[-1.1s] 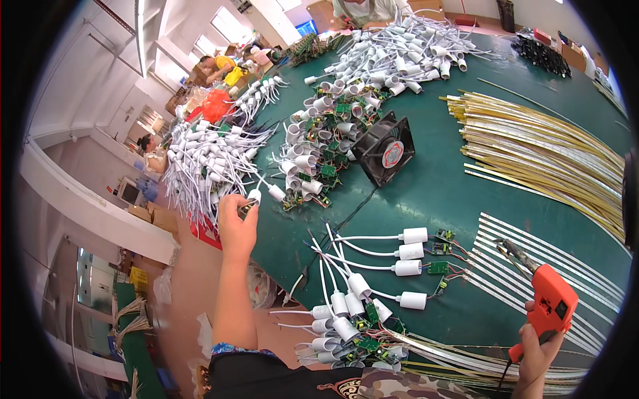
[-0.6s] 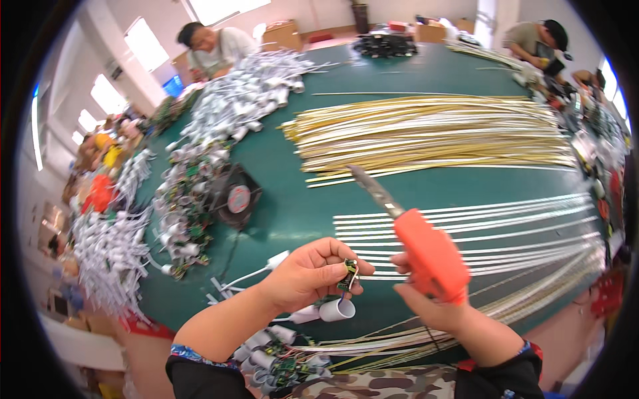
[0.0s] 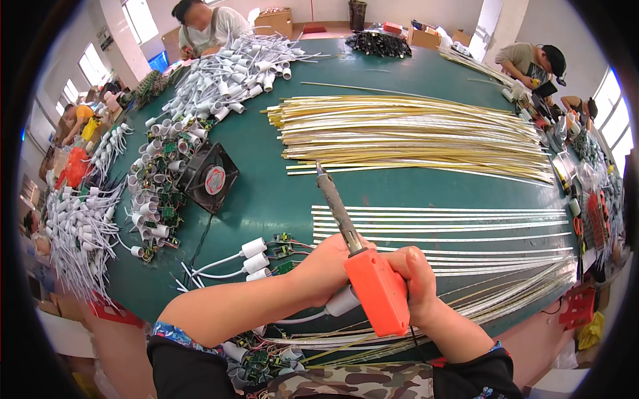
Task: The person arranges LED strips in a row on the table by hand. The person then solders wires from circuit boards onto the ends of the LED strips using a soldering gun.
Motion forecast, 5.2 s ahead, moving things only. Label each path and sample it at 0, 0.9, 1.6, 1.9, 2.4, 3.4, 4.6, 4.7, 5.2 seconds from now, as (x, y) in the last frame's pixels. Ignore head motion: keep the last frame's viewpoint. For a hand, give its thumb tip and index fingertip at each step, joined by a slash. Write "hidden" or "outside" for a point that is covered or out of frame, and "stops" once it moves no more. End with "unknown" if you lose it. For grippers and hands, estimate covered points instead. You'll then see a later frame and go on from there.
orange soldering gun: (373, 283) (446, 237) (480, 223) (463, 237) (449, 243) (378, 274) (386, 271) stops
circuit board with white socket and cable: (341, 298) (360, 292) (256, 187) (283, 228) (272, 229) (251, 230) stops
left hand: (380, 247)/(375, 253) (383, 258)/(383, 260) (263, 200)/(260, 184) (287, 235)/(285, 226) (296, 237)/(303, 233) (298, 251)/(304, 245) (298, 250)/(304, 244) (297, 248)/(303, 243) (292, 247)/(294, 240)
right hand: (367, 295)/(397, 251) (391, 263)/(399, 252) (430, 258)/(438, 244) (419, 275)/(427, 253) (413, 283)/(419, 254) (377, 305)/(372, 267) (381, 303)/(382, 261) (382, 304)/(382, 262) (383, 303)/(382, 267)

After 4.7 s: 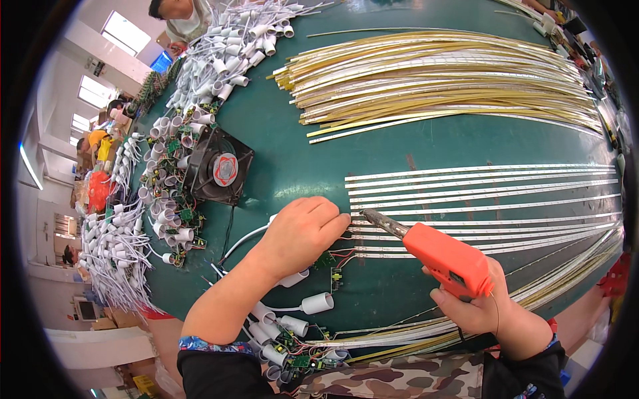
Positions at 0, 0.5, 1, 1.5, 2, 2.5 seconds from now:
right hand: (436, 297)/(437, 246) (438, 296)/(437, 253) (436, 296)/(434, 254) (434, 291)/(428, 257) (430, 293)/(425, 255) (437, 296)/(433, 259)

